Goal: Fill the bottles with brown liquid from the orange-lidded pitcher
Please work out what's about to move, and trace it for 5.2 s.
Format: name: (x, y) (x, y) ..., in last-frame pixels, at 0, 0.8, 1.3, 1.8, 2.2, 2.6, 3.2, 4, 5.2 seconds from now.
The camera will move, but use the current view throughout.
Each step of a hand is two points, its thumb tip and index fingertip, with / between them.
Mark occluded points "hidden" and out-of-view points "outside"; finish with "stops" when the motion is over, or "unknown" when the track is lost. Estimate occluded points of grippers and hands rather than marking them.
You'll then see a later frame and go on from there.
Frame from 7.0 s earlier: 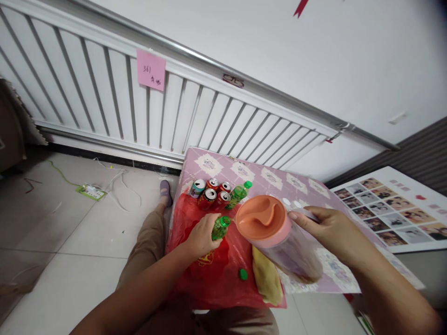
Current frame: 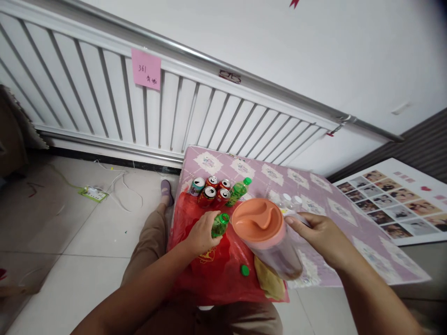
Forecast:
clear pitcher with orange lid: hidden (269, 218) (259, 218) stops
green bottle cap: (244, 270) (244, 270) (244, 270) (244, 270) (244, 271) (245, 273) (237, 218) (226, 219) (226, 219)

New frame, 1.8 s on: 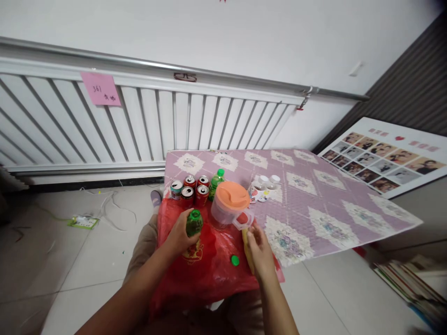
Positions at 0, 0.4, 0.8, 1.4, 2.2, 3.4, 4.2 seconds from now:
green bottle cap: (235, 261) (233, 260) (234, 262) (201, 209) (194, 213) stops
right hand: (246, 231)/(250, 223) (232, 264)/(234, 251) (232, 262)/(231, 255) (201, 213)/(198, 203) (196, 216)/(190, 206) (196, 217)/(188, 207) (193, 217)/(196, 211)

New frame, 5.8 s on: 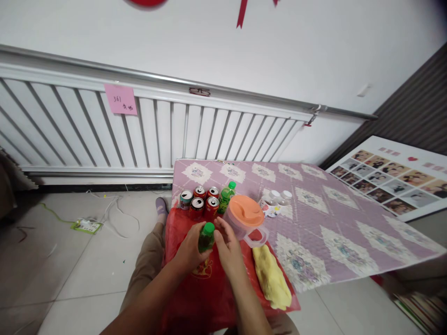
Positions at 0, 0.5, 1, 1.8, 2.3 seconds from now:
yellow cloth: (272, 276) (272, 276) (272, 276) (264, 276) (285, 294)
left hand: (208, 248)/(206, 224) (207, 248)/(206, 224) (207, 248)/(204, 225) (207, 249)/(199, 220) (199, 250)/(189, 230)
right hand: (216, 230)/(215, 219) (208, 231)/(207, 222) (235, 252)/(230, 246) (267, 275)/(269, 270) (293, 290)/(292, 288)

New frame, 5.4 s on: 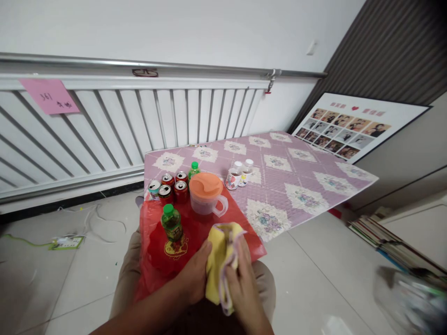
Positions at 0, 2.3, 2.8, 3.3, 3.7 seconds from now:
yellow cloth: (223, 262) (165, 231) (180, 210) (178, 241) (187, 228)
right hand: (225, 260)/(230, 236) (175, 236)/(165, 231) (184, 216)/(183, 199) (179, 235)/(181, 222) (185, 225)/(190, 213)

